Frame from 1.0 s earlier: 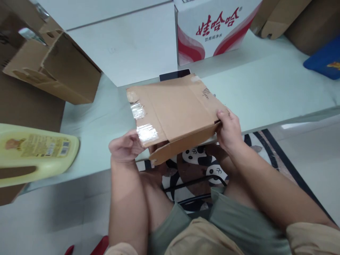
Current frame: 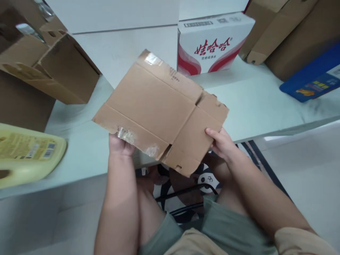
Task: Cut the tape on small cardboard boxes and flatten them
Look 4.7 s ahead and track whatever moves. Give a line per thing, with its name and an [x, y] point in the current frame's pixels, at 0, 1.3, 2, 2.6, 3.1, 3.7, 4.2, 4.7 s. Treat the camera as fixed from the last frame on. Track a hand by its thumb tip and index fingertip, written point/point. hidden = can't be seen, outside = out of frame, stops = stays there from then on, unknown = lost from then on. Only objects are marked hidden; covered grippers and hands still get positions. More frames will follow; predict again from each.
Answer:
small brown cardboard box: [162, 113] [254, 48] stops
small taped cardboard box: [56, 71] [56, 71] [68, 81] [164, 135] [161, 148] [167, 106] [163, 125] [163, 127]
left hand: [116, 113]/[131, 113] [99, 122]/[105, 119] [62, 134]/[70, 134] [72, 123]/[104, 116] [132, 111]/[140, 110] [156, 120]/[162, 126] [151, 120]/[146, 108] [153, 122]/[149, 111]
right hand: [204, 127]/[202, 128] [169, 110]/[165, 105] [59, 88]/[59, 85] [173, 132]/[179, 114] [205, 133]/[192, 123] [203, 141]/[196, 118] [198, 140]/[188, 128] [194, 130]/[195, 128]

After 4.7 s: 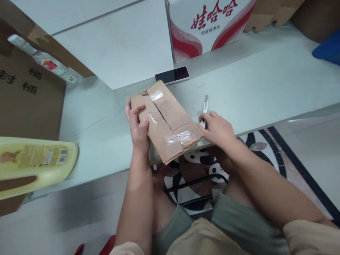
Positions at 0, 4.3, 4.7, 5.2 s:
small taped cardboard box: [165, 122] [174, 117] [174, 117] [141, 111]
white utility knife: [205, 112] hidden [211, 104] [198, 105]
left hand: [148, 121]/[144, 108] [145, 117]/[143, 107] [146, 116]/[144, 107] [122, 111]/[119, 109]

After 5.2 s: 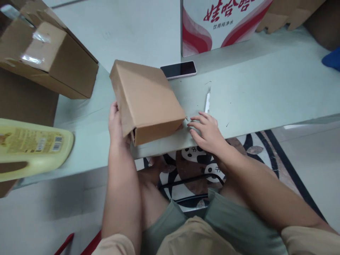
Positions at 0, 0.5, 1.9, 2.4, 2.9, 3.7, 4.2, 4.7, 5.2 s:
small taped cardboard box: [146, 101] [151, 108] [160, 107] [167, 127] [161, 122] hidden outside outside [119, 44]
right hand: [191, 129]/[186, 127] [191, 131]/[201, 99] [206, 117]/[205, 100] [215, 115]/[211, 115] [224, 104]/[218, 106] [235, 109]/[234, 112] unknown

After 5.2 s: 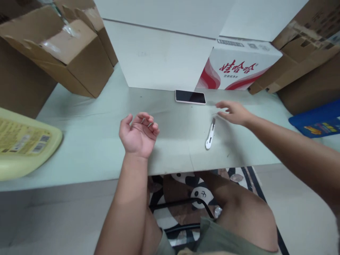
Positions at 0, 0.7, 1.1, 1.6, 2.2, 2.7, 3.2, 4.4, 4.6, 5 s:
small cardboard box with tabbed flaps: [66, 57] [66, 57] [66, 57] [66, 57] [66, 57] [66, 57] [71, 70] [159, 165] [171, 149] [177, 140]
left hand: [130, 110]/[143, 118] [108, 111]/[123, 119] [110, 114]/[124, 121] [107, 114]/[121, 122] [100, 115]/[110, 122] [82, 128]/[75, 134] [53, 139]/[53, 140] [139, 113]/[138, 105] [134, 113]/[143, 106] [137, 122]/[149, 121]
right hand: [217, 113]/[216, 107] [190, 108]/[191, 95] [191, 110]/[190, 95] [190, 110]/[189, 94] [183, 117]/[182, 112] [137, 144]/[131, 139] [61, 102]/[38, 84] [194, 212]/[186, 211] [218, 186]/[231, 163] [213, 153]/[247, 132]

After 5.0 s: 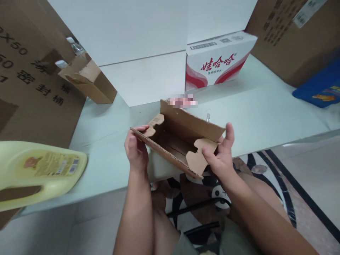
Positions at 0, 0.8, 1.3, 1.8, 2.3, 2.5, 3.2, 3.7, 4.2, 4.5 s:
small cardboard box with tabbed flaps: [178, 142] [178, 145] [183, 146] [186, 145] [184, 138] [188, 136] [186, 133] [187, 134] [173, 118] [190, 123]
left hand: [130, 133]/[143, 130] [158, 133]/[159, 127] [167, 133]/[158, 122] [160, 134]/[162, 124] [157, 132]/[157, 123] [165, 135]/[163, 124] [169, 138]/[161, 123] [173, 139]/[172, 131] [152, 131]/[163, 135] [186, 139]/[186, 146]
right hand: [203, 145]/[227, 119] [217, 150]/[207, 148] [223, 151]/[213, 142] [228, 143]/[225, 132] [222, 170]/[225, 130] [230, 155]/[229, 123] [233, 141]/[228, 119] [242, 140]/[231, 122] [210, 157]/[200, 133] [229, 149]/[222, 128]

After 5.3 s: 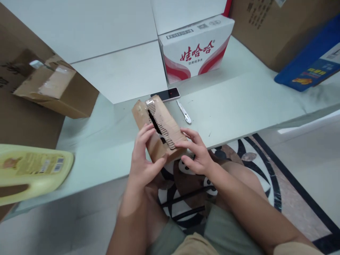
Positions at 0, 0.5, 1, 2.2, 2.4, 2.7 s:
white utility knife: [184, 112] [184, 112] [184, 112] [185, 123] [185, 124] [189, 123]
left hand: [168, 153]/[157, 129] [168, 148]/[167, 131] [167, 149]/[163, 132] [174, 151]/[173, 131] [171, 149]/[163, 126] [171, 148]/[164, 129]
right hand: [180, 158]/[173, 147] [180, 154]/[175, 138] [178, 146]/[171, 136] [193, 127]/[194, 127] [188, 129]/[191, 121] [193, 129]/[192, 119]

